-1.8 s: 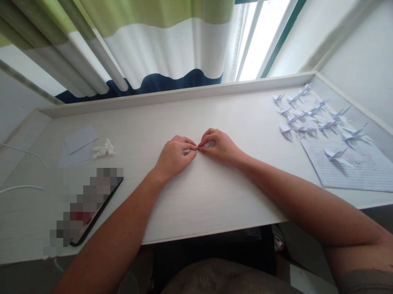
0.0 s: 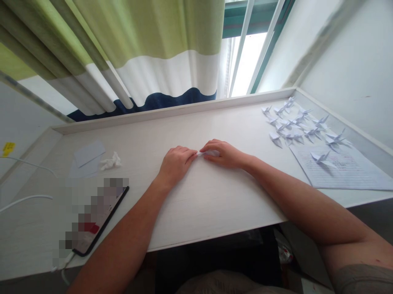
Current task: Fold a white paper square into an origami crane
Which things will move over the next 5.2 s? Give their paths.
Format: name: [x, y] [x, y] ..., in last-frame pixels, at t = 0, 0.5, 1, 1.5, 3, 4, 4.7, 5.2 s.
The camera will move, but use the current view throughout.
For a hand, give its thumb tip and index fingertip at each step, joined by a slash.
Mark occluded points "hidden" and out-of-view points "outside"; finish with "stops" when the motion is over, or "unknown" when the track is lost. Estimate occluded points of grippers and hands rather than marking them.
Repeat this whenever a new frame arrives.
partly folded white paper crane: [203, 153] [202, 151] [200, 148] stops
left hand: [196, 155]/[198, 155] [202, 153]/[201, 156] [202, 149]/[200, 154] [202, 149]/[201, 152] [199, 146]/[198, 148] stops
right hand: [205, 157]/[200, 156] [202, 154]/[200, 153] [198, 153]/[201, 151] [199, 151]/[203, 149] [197, 152]/[198, 151] [197, 149]/[199, 148] stops

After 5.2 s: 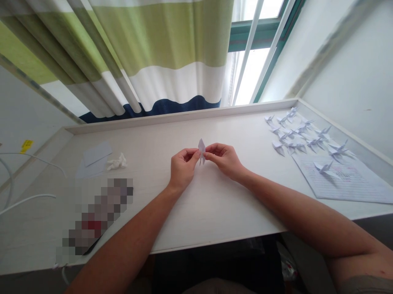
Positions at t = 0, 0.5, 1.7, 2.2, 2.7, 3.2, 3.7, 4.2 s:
left hand: [202, 151]/[200, 152] [205, 153]/[195, 148] [211, 156]/[205, 159] [210, 158]/[204, 159] [202, 152]/[200, 153] [208, 154]/[207, 153] [203, 150]/[203, 152] [207, 152]/[205, 151]
right hand: [201, 155]/[205, 154] [203, 152]/[206, 155] [206, 153]/[198, 141] [205, 154]/[202, 155] [203, 159]/[199, 160] [206, 153]/[205, 153] [207, 156]/[201, 156] [207, 152]/[205, 148]

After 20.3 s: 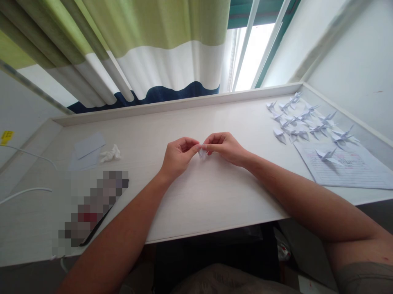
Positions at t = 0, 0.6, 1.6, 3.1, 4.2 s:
partly folded white paper crane: [203, 150] [201, 135] [199, 140] stops
left hand: [205, 146]/[200, 145] [197, 138]/[193, 136] [196, 144]/[201, 145] [202, 141]/[201, 143] [204, 143]/[205, 147]
right hand: [199, 147]/[205, 149] [206, 134]/[212, 137] [202, 140]/[203, 143] [201, 143]/[203, 143] [202, 144]/[197, 136]

